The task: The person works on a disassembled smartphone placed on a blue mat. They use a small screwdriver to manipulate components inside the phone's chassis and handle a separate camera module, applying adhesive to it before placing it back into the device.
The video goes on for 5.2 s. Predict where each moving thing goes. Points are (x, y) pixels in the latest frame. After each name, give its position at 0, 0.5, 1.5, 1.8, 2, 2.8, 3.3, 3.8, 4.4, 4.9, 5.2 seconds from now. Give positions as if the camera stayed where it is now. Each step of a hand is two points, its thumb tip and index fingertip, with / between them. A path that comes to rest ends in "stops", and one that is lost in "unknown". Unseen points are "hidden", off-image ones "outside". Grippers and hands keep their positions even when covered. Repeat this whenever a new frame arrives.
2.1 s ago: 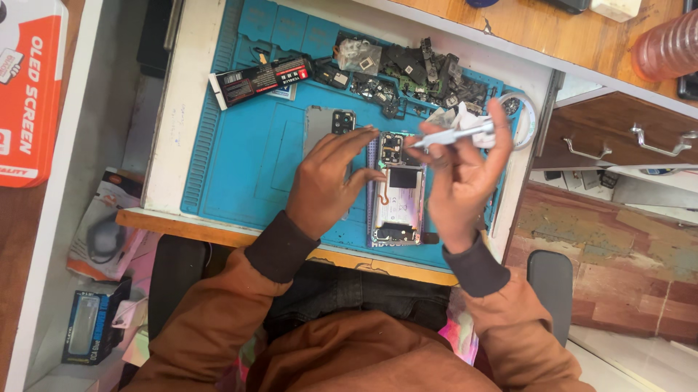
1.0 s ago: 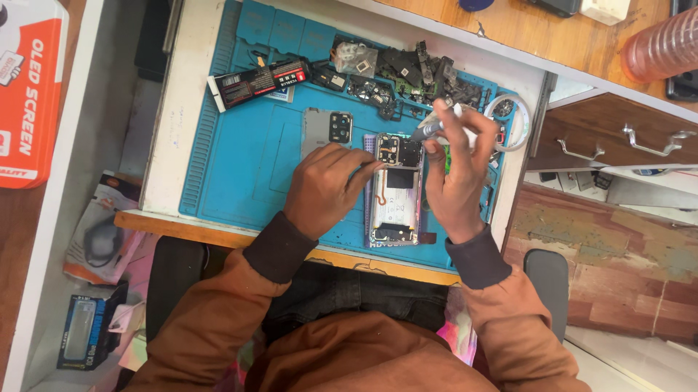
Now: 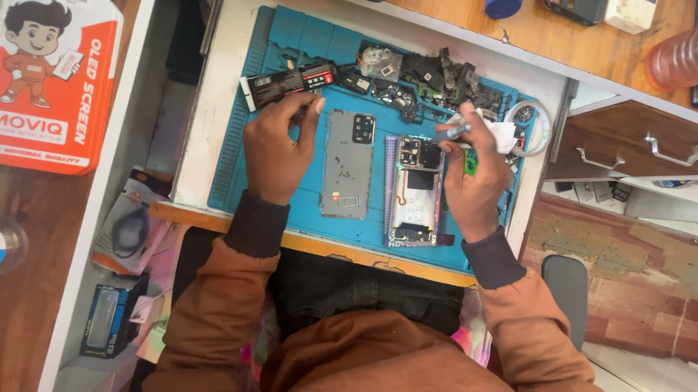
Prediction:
small silver precision screwdriver: (450, 133) (467, 132) (373, 158) (377, 151) (376, 150) (413, 144) (417, 144) (423, 142) (458, 145) (448, 146) (446, 146)
left hand: (320, 101)/(317, 100) (318, 107)/(320, 99) (314, 106)/(319, 90) (316, 108)/(321, 94) (320, 108)/(324, 95) (377, 173)/(368, 155) (374, 167)/(371, 156) (371, 167)/(376, 152) (367, 165)/(373, 151) stops
right hand: (448, 137)/(469, 103) (454, 138)/(500, 105) (370, 169)/(394, 120) (374, 163)/(401, 115) (372, 164)/(400, 115) (407, 153)/(445, 111) (411, 153)/(449, 112) (419, 151)/(455, 111) (443, 148)/(495, 108) (429, 154)/(474, 114) (428, 156)/(471, 115)

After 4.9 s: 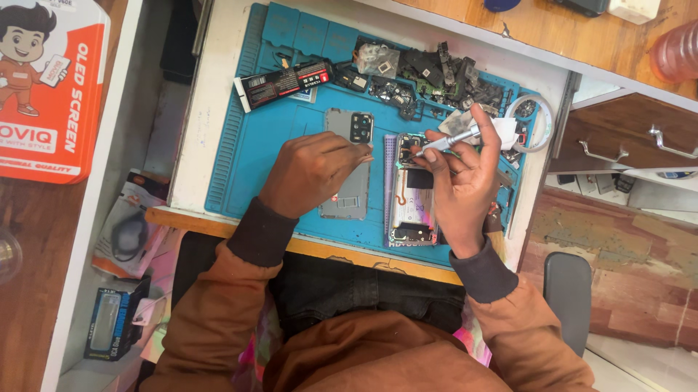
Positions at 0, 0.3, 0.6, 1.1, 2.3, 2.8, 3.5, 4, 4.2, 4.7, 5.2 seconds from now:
small silver precision screwdriver: (447, 142) (445, 142) (445, 142) (427, 151) (415, 142) (396, 135) (411, 123) (418, 126) (410, 131) (421, 130) (454, 116)
left hand: (365, 164)/(368, 149) (366, 164)/(368, 149) (366, 163)/(367, 150) (367, 162)/(366, 147) (363, 158)/(361, 146) (386, 211)/(395, 205) (380, 211)/(378, 203) (395, 199)/(391, 189) (401, 148)/(394, 136) (394, 133)/(392, 125) (394, 138)/(392, 130)
right hand: (428, 151)/(474, 109) (427, 152)/(470, 109) (427, 152)/(470, 109) (418, 159)/(438, 124) (417, 159)/(423, 125) (402, 148)/(398, 117) (422, 129)/(412, 100) (433, 131)/(428, 94) (432, 134)/(423, 99) (423, 138)/(433, 100) (444, 126)/(500, 73)

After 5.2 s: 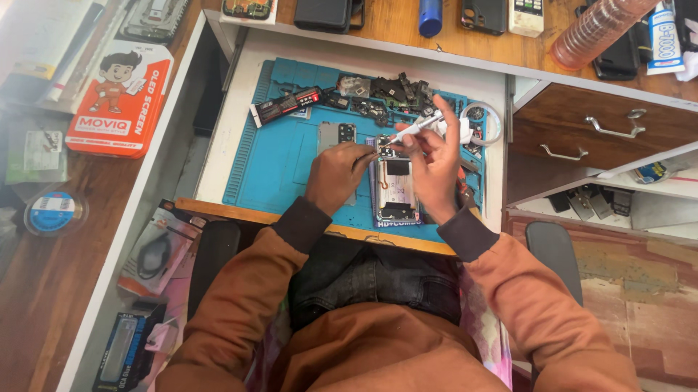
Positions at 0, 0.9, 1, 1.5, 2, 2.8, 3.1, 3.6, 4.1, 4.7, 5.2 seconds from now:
small silver precision screwdriver: (412, 130) (412, 130) (412, 130) (417, 127) (444, 132) (442, 134) (442, 133) (430, 127) (423, 135) (422, 137) (426, 130)
left hand: (374, 156)/(372, 151) (377, 155)/(374, 150) (374, 155)/(374, 148) (374, 154)/(374, 147) (382, 165)/(384, 160) (381, 169)/(384, 164) (381, 170)/(384, 163) (369, 149)/(368, 144) (359, 137)/(354, 133) (338, 122)/(334, 119) (330, 117)/(327, 115)
right hand: (406, 136)/(437, 98) (405, 136)/(436, 99) (405, 137)/(436, 100) (409, 135)/(440, 98) (441, 132)/(459, 109) (436, 135)/(456, 109) (435, 135)/(456, 106) (422, 138)/(433, 99) (429, 143)/(427, 108) (422, 142)/(421, 112) (424, 138)/(428, 104)

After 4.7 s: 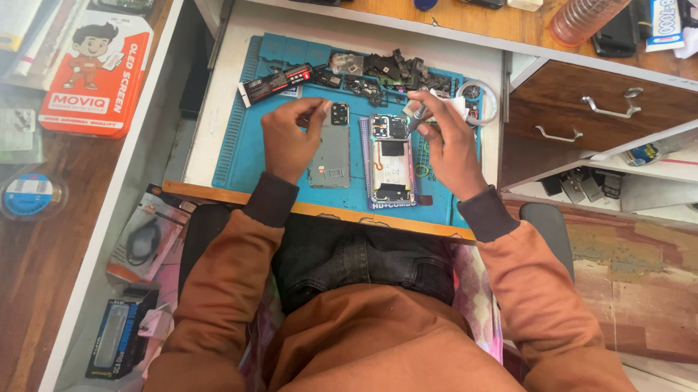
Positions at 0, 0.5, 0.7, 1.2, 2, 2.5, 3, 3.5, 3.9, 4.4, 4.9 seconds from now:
small silver precision screwdriver: (417, 119) (421, 111) (418, 112) (377, 135) (430, 110) (422, 113) (421, 113) (422, 112) (422, 112) (420, 111) (394, 120)
left hand: (328, 103)/(325, 100) (320, 98)/(317, 96) (321, 99)/(319, 97) (325, 99)/(322, 97) (344, 115)/(342, 112) (349, 120)/(344, 115) stops
right hand: (417, 124)/(416, 92) (418, 120)/(423, 84) (419, 122)/(419, 85) (371, 149)/(382, 102) (424, 109)/(447, 81) (416, 116)/(441, 85) (415, 117)/(441, 83) (415, 118)/(442, 82) (415, 117)/(443, 82) (413, 117)/(439, 78) (391, 131)/(386, 97)

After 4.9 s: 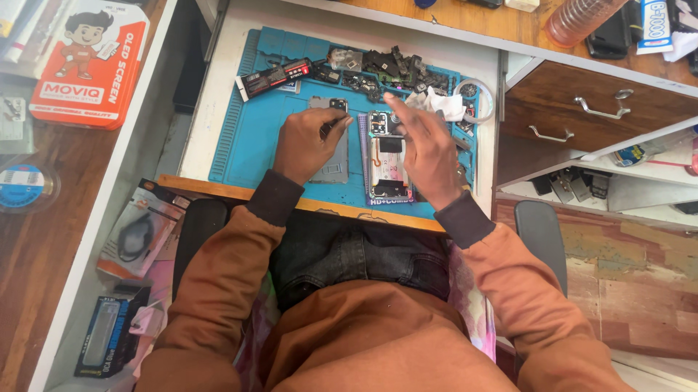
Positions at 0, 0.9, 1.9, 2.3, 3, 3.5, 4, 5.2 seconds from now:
small silver precision screwdriver: (395, 118) (405, 108) (407, 118) (406, 122) (411, 123) (416, 117) (421, 115) (466, 104)
left hand: (350, 120)/(344, 114) (367, 140)/(362, 133) (369, 143)/(367, 136) (374, 142)/(371, 135) (372, 137)/(373, 127) (372, 138)/(373, 129) (372, 136)/(372, 125) (372, 144)/(372, 136)
right hand: (391, 129)/(387, 95) (401, 125)/(411, 80) (397, 128)/(435, 87) (406, 126)/(424, 100) (407, 127)/(432, 99) (405, 126)/(444, 89) (408, 125)/(453, 86) (442, 117)/(520, 78)

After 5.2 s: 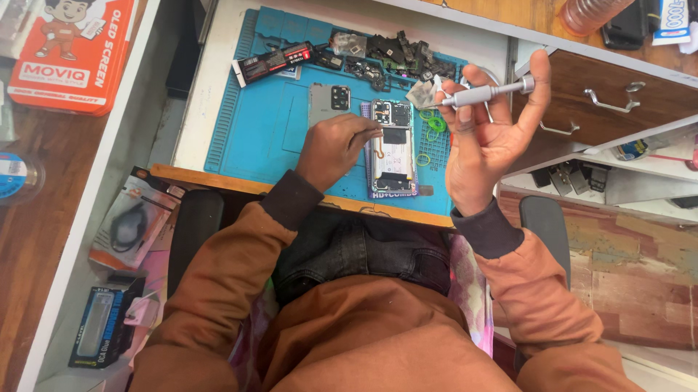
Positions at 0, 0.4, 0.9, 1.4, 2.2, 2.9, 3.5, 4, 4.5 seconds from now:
small silver precision screwdriver: (480, 95) (426, 68) (419, 76) (415, 75) (408, 77) (415, 77) (418, 77) (418, 78) (399, 77)
left hand: (376, 134)/(377, 126) (380, 147)/(383, 141) (380, 148)/(384, 145) (382, 149)/(384, 145) (382, 150)/(384, 145) (377, 129)/(373, 122) (377, 131)/(375, 126) stops
right hand: (454, 108)/(538, 69) (415, 73)/(462, 32) (407, 83)/(446, 41) (408, 86)/(437, 39) (400, 88)/(420, 43) (406, 86)/(439, 45) (410, 85)/(446, 46) (410, 87)/(444, 45) (397, 84)/(390, 44)

